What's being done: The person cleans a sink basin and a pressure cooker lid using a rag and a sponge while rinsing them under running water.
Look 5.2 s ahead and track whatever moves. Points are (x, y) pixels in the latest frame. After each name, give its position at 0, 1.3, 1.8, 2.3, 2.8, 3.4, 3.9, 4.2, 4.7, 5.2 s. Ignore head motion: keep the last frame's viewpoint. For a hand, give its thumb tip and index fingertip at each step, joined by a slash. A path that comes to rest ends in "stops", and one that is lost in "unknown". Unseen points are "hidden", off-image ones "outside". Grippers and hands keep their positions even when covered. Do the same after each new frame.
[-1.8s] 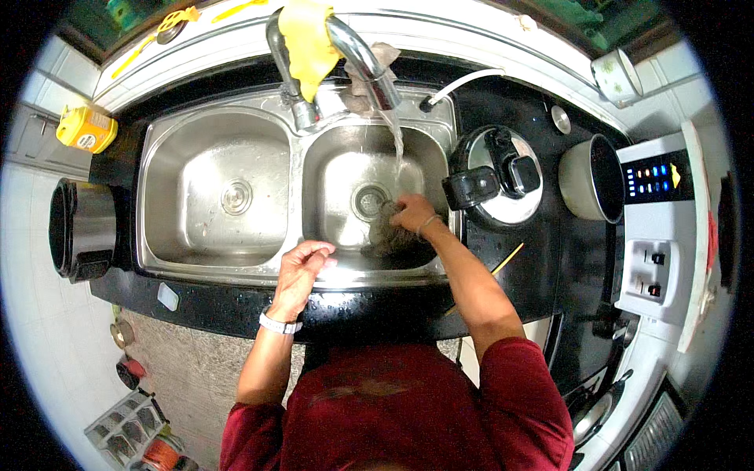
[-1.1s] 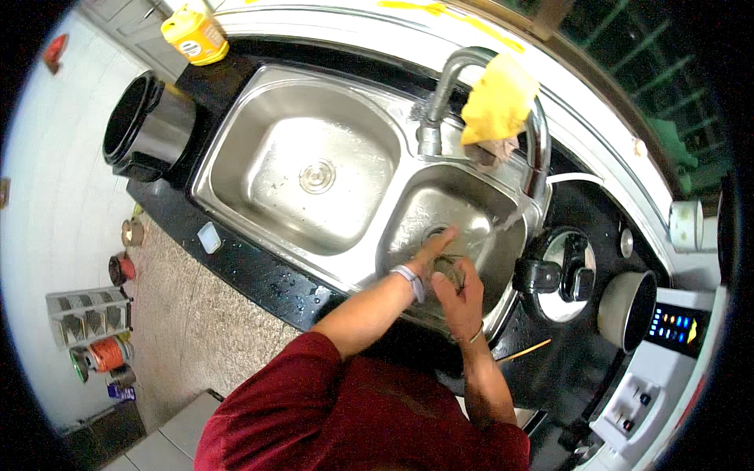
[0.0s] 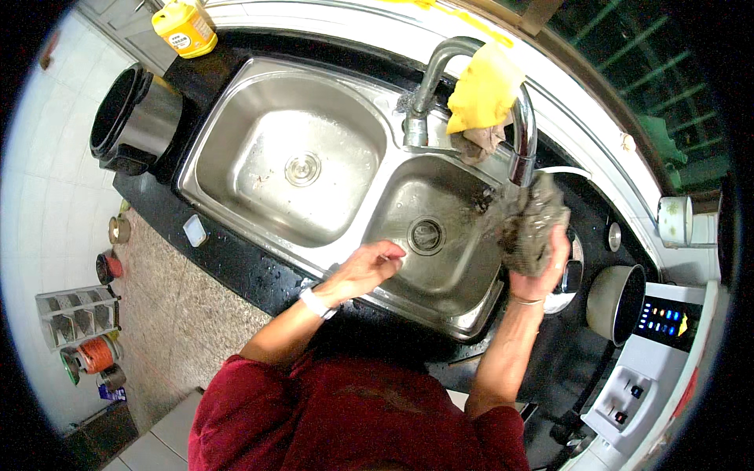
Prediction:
grey-brown rag: (533, 224) (372, 221) (346, 292) (299, 206) (252, 171) (355, 185) (356, 208) stops
curved chrome faucet spout: (522, 118) (330, 52) stops
left hand: (398, 266)/(403, 256) (203, 249)/(197, 212) (203, 242)/(202, 214) (177, 217)/(173, 191) (179, 222)/(172, 203) (180, 218)/(173, 198) stops
right hand: (564, 226)/(548, 199) (369, 214)/(380, 204) (326, 308)/(337, 298) (293, 212)/(295, 209) (255, 184)/(251, 180) (347, 190)/(357, 178) (320, 179)/(323, 174) (320, 183)/(327, 174) (318, 181)/(323, 171) (302, 213)/(302, 203)

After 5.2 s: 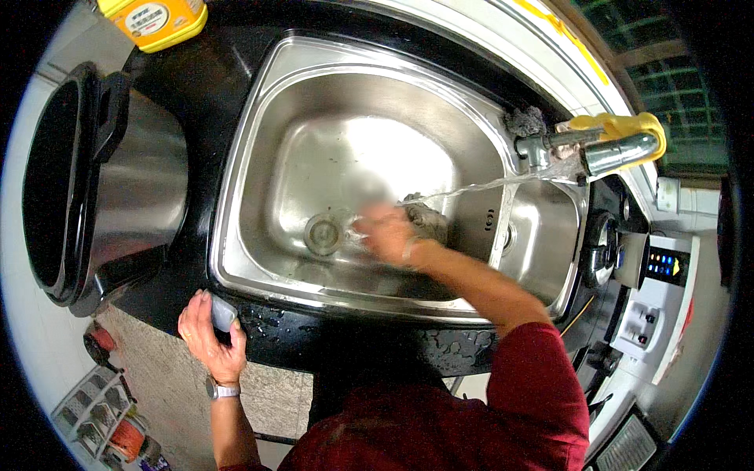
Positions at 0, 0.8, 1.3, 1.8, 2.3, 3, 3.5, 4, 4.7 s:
grey-brown rag: (429, 224) (321, 169) (418, 236) (415, 250) (415, 250) (415, 250) (404, 249) (424, 216) (419, 243)
round metal sink strainer: (323, 233) (323, 233) (323, 233) (427, 194) (428, 198) (420, 187) (368, 195) (350, 199) (338, 191)
left hand: (235, 321)/(206, 295) (233, 327)/(202, 301) (237, 321)/(207, 295) (234, 319)/(204, 294) (233, 317)/(203, 292) (328, 285)/(318, 260) (382, 211)/(370, 179) (365, 214)/(355, 183) (352, 204)/(348, 183)
right hand: (369, 244)/(362, 231) (317, 165)/(317, 159) (415, 216)/(427, 202) (414, 210)/(435, 183) (431, 199)/(435, 194) (445, 207)/(432, 196) (402, 236)/(395, 215) (420, 206)/(422, 190) (405, 228)/(410, 222)

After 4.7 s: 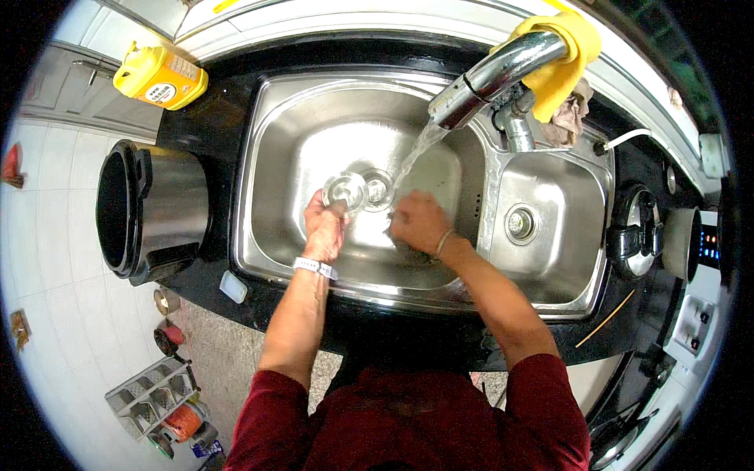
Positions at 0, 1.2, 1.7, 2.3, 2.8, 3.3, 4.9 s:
grey-brown rag: (406, 233) (402, 208) (381, 214) (388, 202) (407, 220) (358, 215) (366, 228)
round metal sink strainer: (345, 193) (360, 207) (359, 216) (350, 191) (339, 193) hidden hidden
left hand: (344, 204)/(340, 186) (365, 213)/(369, 193) (371, 224)/(378, 206) (364, 201)/(356, 171) (310, 176)/(328, 163) (342, 179)/(361, 172) (349, 189)/(369, 186)
right hand: (395, 220)/(402, 215) (385, 183)/(393, 176) (369, 190)/(377, 182) (367, 184)/(379, 180) (401, 196)/(410, 192) (349, 174)/(359, 177) (357, 219)/(365, 221)

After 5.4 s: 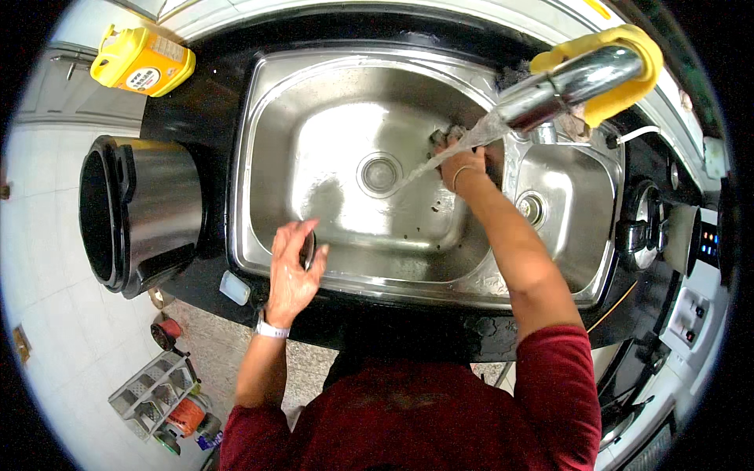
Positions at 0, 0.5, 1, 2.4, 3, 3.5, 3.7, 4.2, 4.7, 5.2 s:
grey-brown rag: (448, 146) (358, 224) (401, 127) (423, 209) (422, 189) (450, 76) (398, 66) (288, 141) (384, 130) (319, 203)
round metal sink strainer: (307, 250) (312, 276) (310, 276) (316, 266) (317, 264) (317, 273) stops
left hand: (322, 247)/(315, 219) (321, 272)/(312, 243) (319, 273)/(311, 248) (324, 267)/(315, 241) (323, 264)/(314, 238) (325, 272)/(317, 245) stops
right hand: (444, 171)/(442, 151) (363, 240)/(352, 234) (389, 129)/(400, 118) (421, 174)/(428, 159) (443, 155)/(452, 161) (431, 85)/(437, 61) (384, 81)/(386, 58) (297, 150)/(281, 136) (352, 140)/(370, 118) (319, 180)/(312, 164)

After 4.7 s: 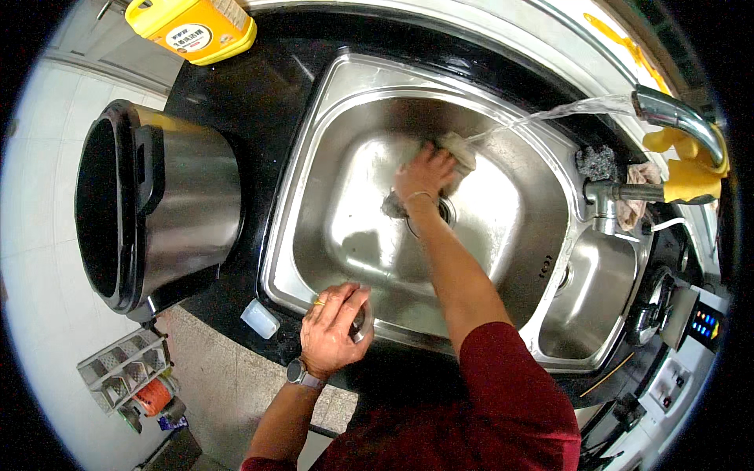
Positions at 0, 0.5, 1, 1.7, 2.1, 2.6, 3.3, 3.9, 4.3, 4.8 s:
grey-brown rag: (438, 165) (364, 234) (315, 213) (410, 149) (377, 237) (378, 167) (487, 236) (392, 256) (406, 195) (370, 191)
round metal sink strainer: (359, 321) (358, 318) (354, 325) (358, 343) (357, 337) (354, 341) (362, 331) (363, 334) (360, 329) (360, 336)
left hand: (365, 318)/(365, 293) (365, 315)/(364, 288) (367, 321)/(365, 294) (366, 339)/(369, 313) (365, 334)/(366, 306) (361, 336)/(363, 309) (365, 330)/(365, 305) (367, 335)/(368, 305) stops
right hand: (402, 168)/(426, 148) (369, 209)/(365, 189) (307, 241)/(293, 218) (399, 153)/(400, 131) (365, 276)/(347, 263) (369, 189)/(355, 168) (496, 226)/(501, 217) (389, 275)/(376, 260) (378, 205)/(380, 188) (344, 209)/(343, 195)

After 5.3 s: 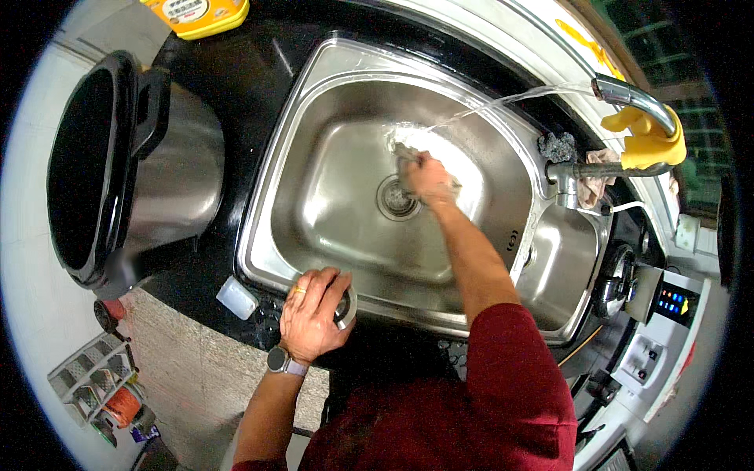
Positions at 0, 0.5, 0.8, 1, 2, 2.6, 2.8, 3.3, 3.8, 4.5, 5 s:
grey-brown rag: (415, 171) (408, 210) (408, 254) (376, 230) (385, 201) (480, 241) (463, 268) stops
round metal sink strainer: (344, 306) (349, 311) (353, 311) (353, 310) (365, 315) (359, 324) (361, 324) (387, 277) (395, 219) (390, 206) (387, 197)
left hand: (345, 310)/(347, 277) (344, 309)/(347, 277) (344, 310)/(348, 277) (342, 309)/(345, 277) (339, 302)/(341, 272) (338, 299)/(339, 269) (343, 297)/(342, 268) (368, 275)/(375, 251) (386, 231)/(380, 208) (377, 186)/(371, 158) (446, 98)/(448, 110)
right hand: (412, 163)/(421, 155) (399, 216)/(414, 197) (390, 269)/(389, 249) (358, 236)/(361, 219) (396, 206)/(402, 189) (505, 245)/(516, 246) (492, 281)/(501, 277) (480, 280)/(485, 277) (479, 283)/(484, 280) (478, 285)/(482, 278) (475, 283)/(479, 278)

